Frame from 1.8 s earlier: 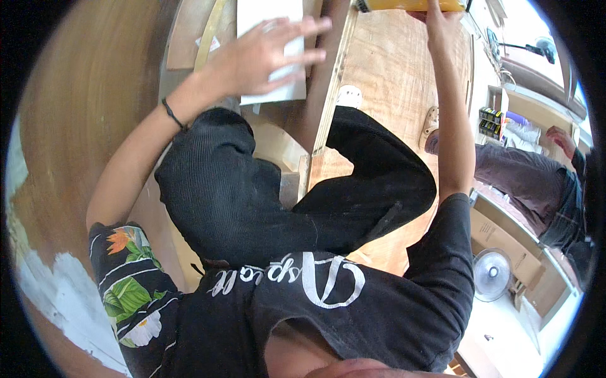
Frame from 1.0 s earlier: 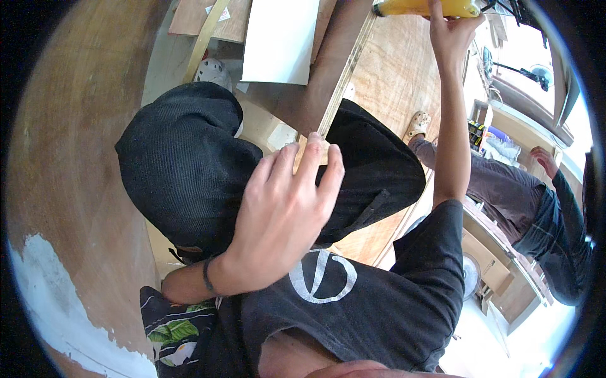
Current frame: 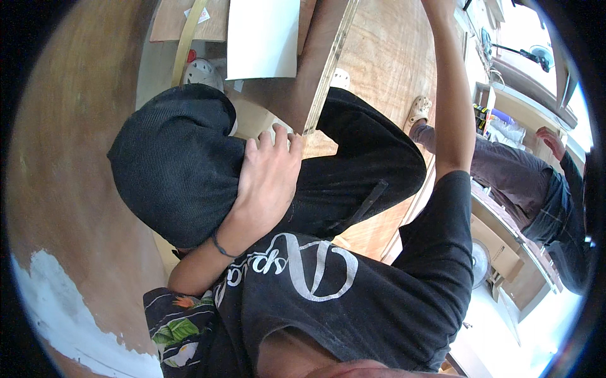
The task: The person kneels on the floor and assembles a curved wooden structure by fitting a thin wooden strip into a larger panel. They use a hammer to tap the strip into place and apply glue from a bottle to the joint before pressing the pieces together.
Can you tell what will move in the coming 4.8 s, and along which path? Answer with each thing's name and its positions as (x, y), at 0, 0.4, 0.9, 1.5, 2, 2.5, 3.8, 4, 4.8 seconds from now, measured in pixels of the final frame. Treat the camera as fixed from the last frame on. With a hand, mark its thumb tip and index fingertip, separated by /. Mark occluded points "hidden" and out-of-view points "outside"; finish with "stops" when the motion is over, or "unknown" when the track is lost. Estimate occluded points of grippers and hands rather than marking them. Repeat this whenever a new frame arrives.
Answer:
yellow glue bottle: (408, 9) (415, 23) (416, 27) (408, 39) (398, 44) (393, 64) (382, 116) (383, 106) (380, 86)
left hand: (283, 163)/(286, 139) (292, 162)/(297, 140) (298, 160)/(307, 141) (296, 162)/(302, 141) (302, 163)/(302, 138) (302, 165)/(301, 139) (293, 172)/(298, 135) (294, 173)/(298, 134) (285, 170)/(295, 137)
right hand: outside (427, 4)/(453, 2) (435, 19)/(436, 15) (401, 34)/(435, 20) (392, 38)/(442, 21) (370, 72)/(402, 49) (352, 131)/(409, 95) (348, 135)/(403, 94) (359, 92)/(396, 54)

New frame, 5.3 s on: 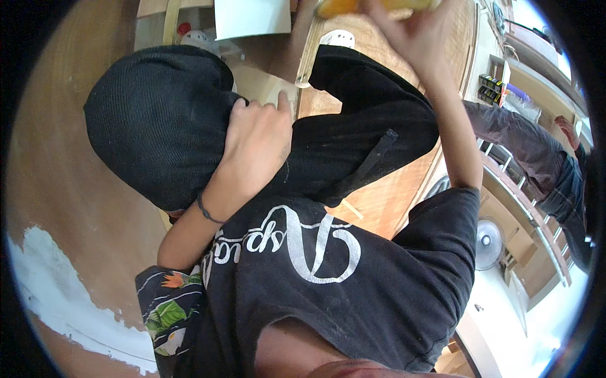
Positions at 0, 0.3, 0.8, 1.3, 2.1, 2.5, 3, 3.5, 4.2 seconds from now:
yellow glue bottle: (374, 5) (400, 41) (413, 50) (421, 57) (431, 47) (439, 48) (439, 42) stops
left hand: (279, 122)/(280, 102) (259, 124)/(263, 111) outside outside (283, 52)/(292, 8) (269, 61)/(309, 19) (280, 19)/outside (286, 38)/(307, 9) (263, 113)/(299, 75)
right hand: outside (398, 39)/(417, 18) outside (457, 39)/(436, 27) (452, 39)/(431, 30) (454, 42)/(427, 30) (452, 35)/(432, 26) stops

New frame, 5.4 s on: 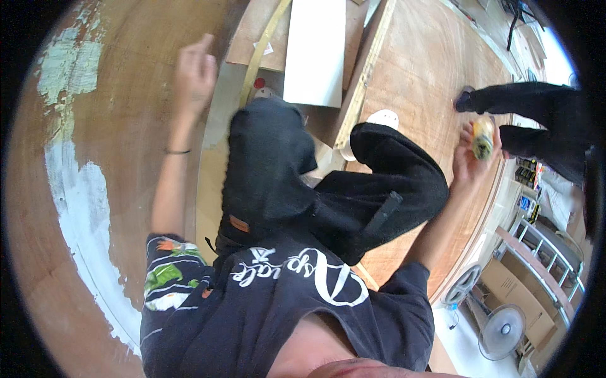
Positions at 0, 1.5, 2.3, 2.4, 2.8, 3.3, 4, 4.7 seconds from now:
yellow glue bottle: (483, 137) (488, 199) (376, 193) (373, 188) (396, 192) stops
thin flexible wooden strip: (367, 277) (367, 277) (367, 277) (367, 277) (367, 277) (351, 259) (441, 328) (358, 207)
left hand: (210, 52)/(208, 32) (196, 55)/(211, 56) (181, 71)/(176, 72) (179, 71)/(173, 73) (170, 78)/(160, 77) (163, 75)/(139, 66) (375, 257)/(430, 234) (234, 150)/(204, 65)
right hand: (496, 131)/(482, 121) (489, 171)/(484, 156) (362, 179)/(367, 178) (360, 180)/(366, 177) (377, 160)/(382, 162) (329, 226)/(322, 238) (404, 244)/(419, 235) (409, 198)/(397, 166)

